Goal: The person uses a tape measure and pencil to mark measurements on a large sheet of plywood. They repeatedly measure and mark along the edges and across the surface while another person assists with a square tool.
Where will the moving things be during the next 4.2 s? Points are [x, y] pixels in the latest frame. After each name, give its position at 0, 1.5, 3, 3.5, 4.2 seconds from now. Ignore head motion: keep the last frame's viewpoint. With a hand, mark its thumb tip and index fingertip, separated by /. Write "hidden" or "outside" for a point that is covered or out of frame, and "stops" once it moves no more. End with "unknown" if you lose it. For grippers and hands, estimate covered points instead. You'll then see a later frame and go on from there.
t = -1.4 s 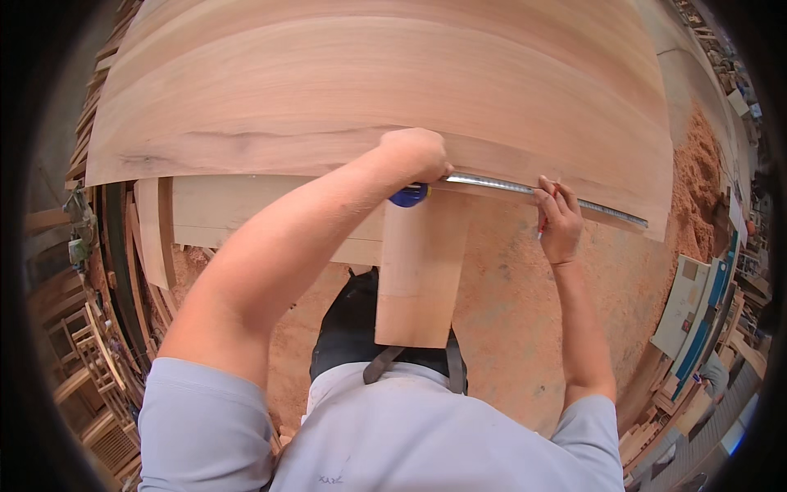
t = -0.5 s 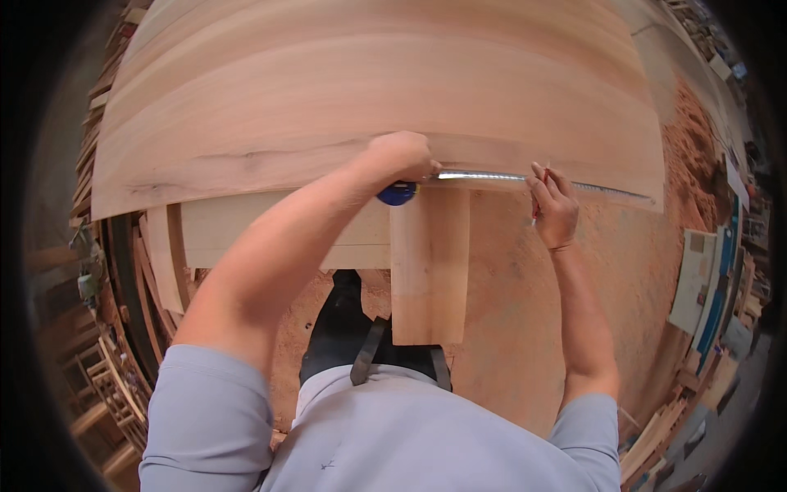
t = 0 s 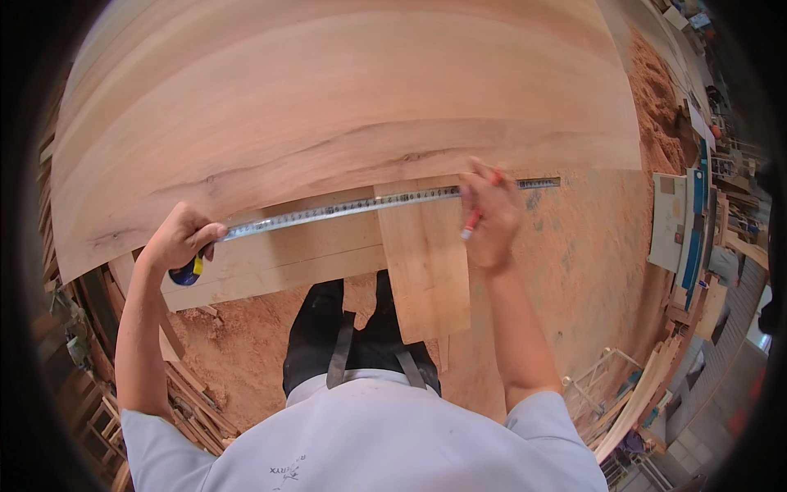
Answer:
blue and yellow tape measure: [186, 272] [169, 234] [164, 260] [178, 251] [171, 248]
red pencil: [477, 215] [487, 174] [512, 171] [514, 172] hidden
left hand: [229, 226]/[212, 249] [176, 225]/[160, 245] [202, 219]/[180, 241] [206, 213]/[183, 234] [204, 221]/[189, 225]
right hand: [469, 190]/[470, 177] [472, 177]/[466, 161] [500, 170]/[488, 158] [504, 170]/[489, 155] [470, 180]/[462, 161]

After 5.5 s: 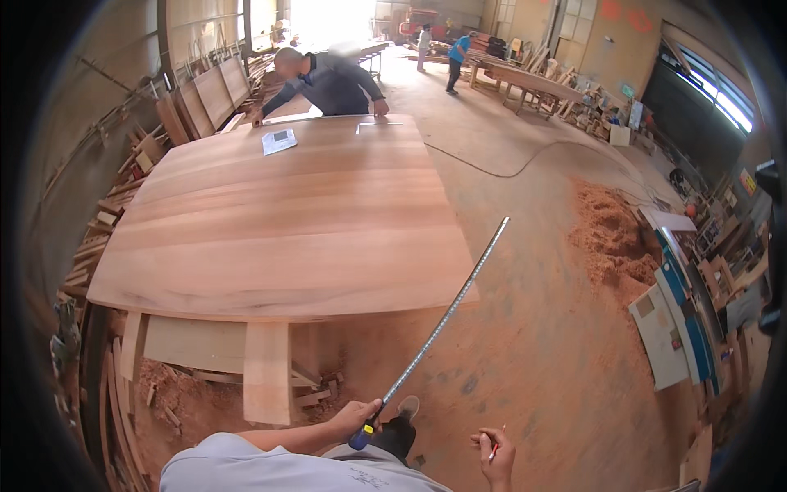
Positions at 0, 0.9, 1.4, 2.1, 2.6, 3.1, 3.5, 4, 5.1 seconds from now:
blue and yellow tape measure: [362, 437] [510, 289] [491, 231] [454, 176] [419, 165] [403, 166] stops
red pencil: [496, 448] [580, 225] [594, 108] [501, 75] [456, 66] [433, 60] [416, 74] [416, 93] [416, 117]
left hand: [380, 398]/[378, 424] [495, 261]/[508, 278] [468, 217]/[484, 224] [431, 172]/[443, 171] [399, 164]/[409, 163] [383, 166]/[392, 165] stops
right hand: [489, 437]/[485, 435] [576, 227]/[572, 226] [607, 117]/[603, 122] [533, 79]/[535, 83] [463, 59]/[465, 65] [435, 53]/[438, 59] [422, 68]/[423, 75] [415, 90]/[418, 97] [415, 118]/[414, 118]

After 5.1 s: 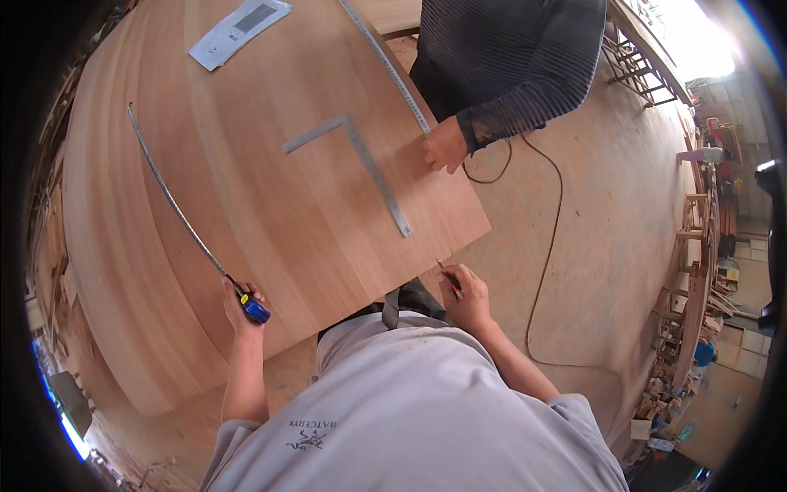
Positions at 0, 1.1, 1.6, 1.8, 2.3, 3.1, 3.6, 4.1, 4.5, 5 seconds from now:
blue and yellow tape measure: [253, 309] [265, 300] [262, 299] [260, 299] [258, 298] [256, 295] [257, 295] [259, 293] stops
right hand: [443, 276]/[445, 272] [445, 293]/[443, 290] [445, 292]/[442, 290] [442, 289]/[441, 287] [444, 288]/[443, 286] [448, 282]/[444, 278] [442, 287]/[439, 283] [441, 291]/[440, 289] [438, 285]/[436, 282] [433, 286]/[431, 280]

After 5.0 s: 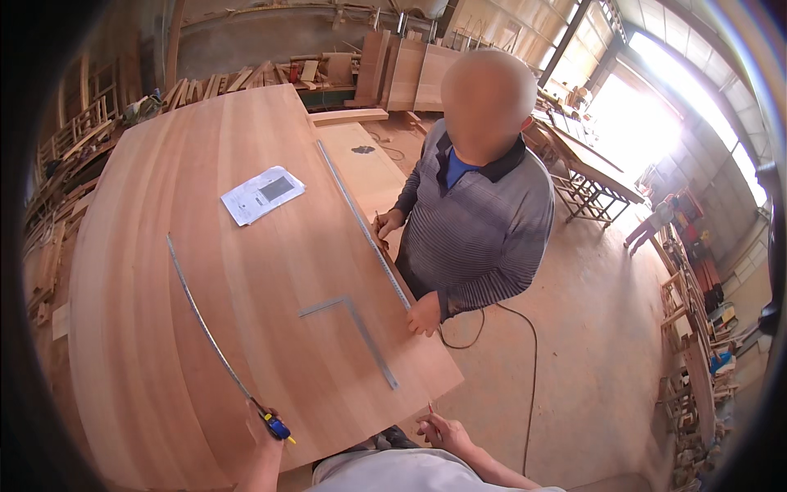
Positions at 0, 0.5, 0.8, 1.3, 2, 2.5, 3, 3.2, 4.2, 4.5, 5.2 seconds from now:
red pencil: [434, 419] [433, 424] [433, 424] [432, 421] [439, 421] [549, 407] [567, 429] [495, 411] [446, 417] stops
right hand: [423, 425]/[421, 422] [423, 429]/[420, 426] [422, 429]/[420, 426] [420, 427]/[419, 425] [430, 424]/[422, 424] [549, 457]/[556, 444] [584, 465]/[566, 464] [518, 432]/[496, 426] [450, 421]/[436, 428] [448, 424]/[434, 430] [445, 425]/[429, 432]

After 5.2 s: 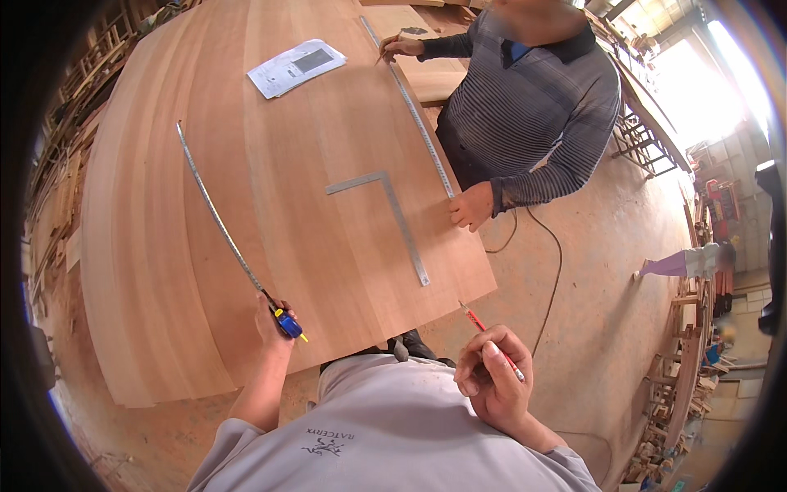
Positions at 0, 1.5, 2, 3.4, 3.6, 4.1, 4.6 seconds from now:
blue and yellow tape measure: [288, 323] [317, 428] [328, 458] outside [138, 471] [83, 402] [66, 313]
red pencil: [491, 338] [400, 385] [344, 442] [132, 448] [120, 430] [124, 416] [153, 439]
left hand: [256, 292]/[276, 306] [274, 416]/[298, 416] [288, 463]/[309, 459] [156, 488]/[161, 488] [120, 454]/[130, 461] [83, 384]/[87, 393] [79, 321]/[75, 317]
right hand: [491, 343]/[471, 348] [389, 397]/[380, 406] [338, 449]/[334, 456] [132, 453]/[135, 454] [119, 436]/[122, 435] [119, 406]/[119, 404] [153, 430]/[154, 426]

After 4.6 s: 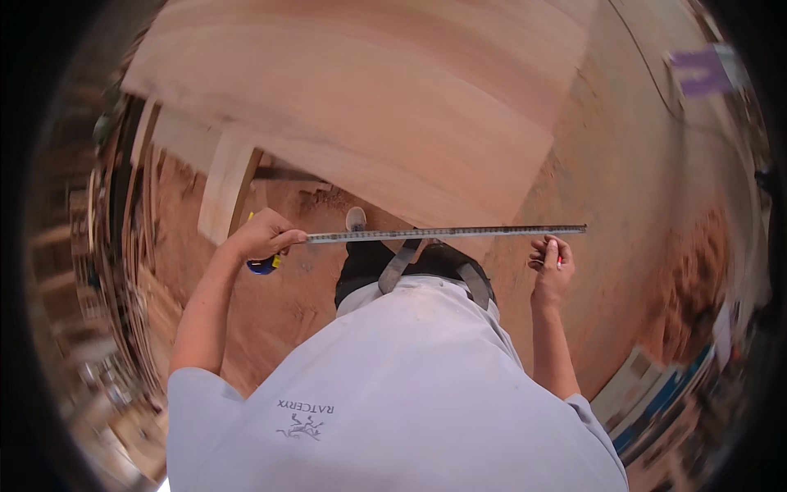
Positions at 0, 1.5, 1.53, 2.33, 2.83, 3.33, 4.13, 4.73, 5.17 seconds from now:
blue and yellow tape measure: [263, 263] [251, 160] [251, 161] [251, 160] [247, 158] [246, 159] [249, 156] [247, 160] [255, 159]
red pencil: [559, 258] [499, 286] [499, 287] [500, 287] [504, 288] [502, 288] [498, 287] [495, 284] [500, 274]
left hand: [304, 236]/[288, 249] [275, 149]/[258, 156] [276, 149]/[258, 156] [279, 149]/[259, 156] [284, 152]/[263, 156] [286, 153]/[265, 155] [287, 149]/[264, 150] [286, 150]/[265, 154] [298, 153]/[277, 151]
right hand: [551, 238]/[544, 237] [500, 261]/[493, 272] [499, 261]/[493, 272] [497, 261]/[498, 273] [500, 263]/[501, 275] [499, 262]/[500, 273] [496, 261]/[497, 272] [493, 259]/[494, 271] [494, 253]/[496, 265]

